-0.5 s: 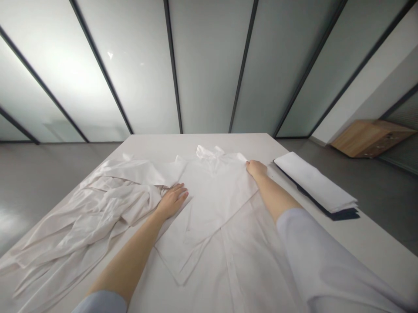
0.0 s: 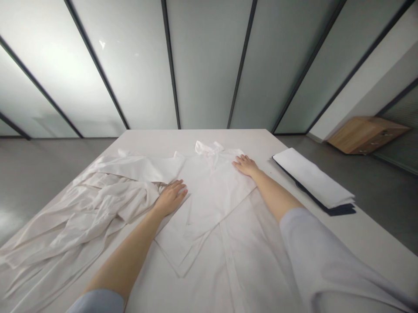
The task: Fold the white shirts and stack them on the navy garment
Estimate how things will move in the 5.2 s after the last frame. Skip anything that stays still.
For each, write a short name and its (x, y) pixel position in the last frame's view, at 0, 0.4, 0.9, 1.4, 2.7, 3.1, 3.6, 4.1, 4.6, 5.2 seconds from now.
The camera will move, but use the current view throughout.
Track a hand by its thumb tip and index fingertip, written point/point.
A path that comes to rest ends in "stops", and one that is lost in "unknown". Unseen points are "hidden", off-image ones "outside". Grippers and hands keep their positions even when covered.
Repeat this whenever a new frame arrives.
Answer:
left hand: (186, 191)/(187, 187) (188, 194)/(187, 185) (178, 187)/(178, 182) (157, 176)/(155, 172) (203, 196)/(205, 192) (192, 182)/(192, 184) (194, 190)/(197, 183) (191, 190)/(193, 179) (184, 188)/(186, 176) (163, 181)/(168, 178)
right hand: (233, 162)/(235, 157) (238, 181)/(240, 170) (238, 194)/(239, 182) (238, 194)/(239, 183) (224, 172)/(223, 172) (213, 172)/(211, 172) (281, 193)/(283, 183) (276, 194)/(272, 191) (309, 217)/(295, 210) (262, 202)/(259, 194)

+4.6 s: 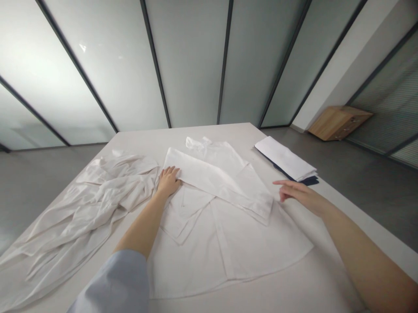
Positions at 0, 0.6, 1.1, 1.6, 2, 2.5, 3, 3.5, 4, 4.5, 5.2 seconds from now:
white button-up shirt: (210, 198) (209, 199) (209, 202) (208, 202) (209, 203) (211, 203) (212, 209) (213, 221) (211, 232) stops
left hand: (178, 180)/(180, 170) (158, 175)/(162, 173) (167, 161)/(163, 160) (164, 157)/(163, 156) (182, 163)/(176, 158) (187, 177)/(181, 168) (187, 183)/(180, 173) (190, 177)/(184, 170) (191, 185)/(185, 177) (192, 166)/(188, 162) (184, 171)/(189, 170)
right hand: (280, 189)/(271, 186) (247, 185)/(244, 179) (249, 183)/(247, 180) (249, 183)/(245, 179) (249, 184)/(245, 179) (249, 184)/(246, 179) (232, 179)/(233, 170) (231, 176)/(232, 172) (226, 184)/(226, 177) (215, 162)/(214, 161) (223, 167)/(220, 168)

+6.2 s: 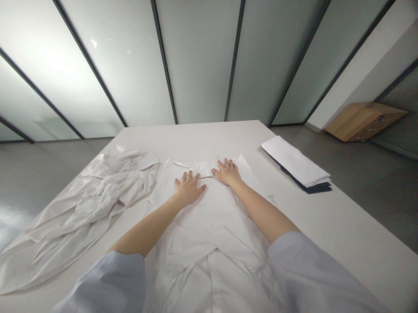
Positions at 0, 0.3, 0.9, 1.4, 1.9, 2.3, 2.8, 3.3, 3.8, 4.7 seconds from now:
white button-up shirt: (212, 231) (210, 227) (210, 204) (208, 187) (208, 176) (207, 170) (206, 165) stops
left hand: (205, 186)/(197, 174) (207, 183)/(199, 171) (202, 171)/(197, 163) unknown
right hand: (212, 170)/(218, 162) (220, 167)/(223, 158) (220, 177)/(225, 168) (221, 168)/(224, 160) (218, 179)/(225, 169) (221, 171)/(224, 164) (222, 188)/(223, 184) (224, 189)/(223, 184) (224, 192)/(223, 189) (215, 208)/(216, 198)

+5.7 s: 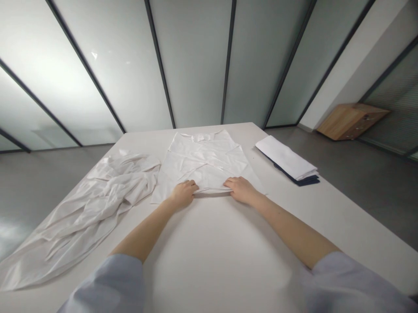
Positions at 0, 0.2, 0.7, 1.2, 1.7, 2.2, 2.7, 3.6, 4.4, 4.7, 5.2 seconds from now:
white button-up shirt: (206, 162) (206, 163) (207, 161) (215, 174) (208, 173) (210, 174) (209, 174) (208, 165) (208, 167) (208, 167) (208, 173)
left hand: (192, 195)/(197, 192) (174, 198)/(185, 188) (156, 193)/(166, 186) (136, 157)/(137, 155) (167, 153)/(167, 150) (204, 169)/(196, 161) (192, 175)/(188, 173) (201, 178)/(196, 169) (187, 179)/(181, 172) (188, 180)/(188, 173) (207, 197)/(208, 190)
right hand: (232, 191)/(223, 189) (247, 194)/(236, 189) (263, 183)/(253, 180) (305, 150)/(300, 149) (243, 145)/(242, 144) (216, 169)/(219, 162) (231, 167)/(234, 163) (209, 176)/(212, 169) (231, 175)/(229, 169) (220, 185)/(217, 182) (237, 170)/(237, 165)

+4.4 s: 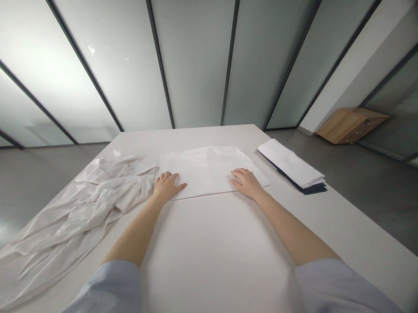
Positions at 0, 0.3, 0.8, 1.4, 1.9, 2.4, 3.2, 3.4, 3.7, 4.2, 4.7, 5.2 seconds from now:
white button-up shirt: (208, 171) (208, 170) (208, 178) (211, 187) (211, 188) (212, 188) (211, 191) (211, 191) (211, 190) (210, 189) (208, 177) (206, 140)
left hand: (185, 184)/(178, 175) (185, 184)/(186, 176) (206, 205)/(207, 197) (191, 185)/(184, 173) (184, 176)/(179, 172) (194, 174)/(189, 166) (190, 183)/(190, 170) (190, 183)/(190, 171) (191, 183)/(190, 171) (189, 183)/(190, 178) (182, 155)/(180, 154) (178, 160)/(182, 153)
right hand: (232, 180)/(229, 173) (220, 191)/(217, 187) (238, 174)/(238, 169) (226, 183)/(223, 176) (237, 175)/(241, 177) (235, 175)/(237, 170) (236, 183)/(230, 171) (236, 183)/(230, 171) (237, 183)/(230, 171) (235, 183)/(231, 175) (238, 156)/(239, 155) (239, 162)/(233, 155)

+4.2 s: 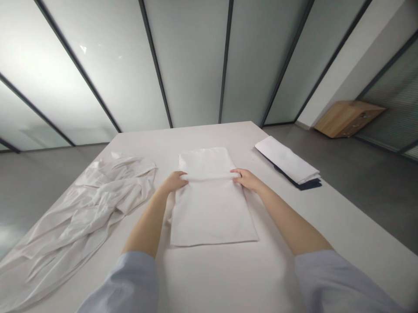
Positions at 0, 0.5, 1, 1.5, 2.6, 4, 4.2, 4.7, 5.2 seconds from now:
white button-up shirt: (209, 188) (207, 177) (203, 141) (204, 167) (204, 170) (205, 171) (204, 173) (203, 176) (205, 177)
left hand: (188, 183)/(189, 178) (180, 156)/(178, 154) (176, 161)/(180, 154) (178, 187)/(183, 177) (177, 187)/(183, 178) (177, 176)/(176, 182) (175, 175)/(176, 182) (172, 177)/(169, 168) (182, 179)/(184, 174)
right hand: (233, 181)/(229, 173) (235, 155)/(236, 154) (236, 161)/(230, 155) (231, 182)/(225, 175) (232, 182)/(226, 176) (230, 173)/(229, 173) (230, 172)/(232, 175) (230, 174)/(231, 163) (225, 181)/(224, 176)

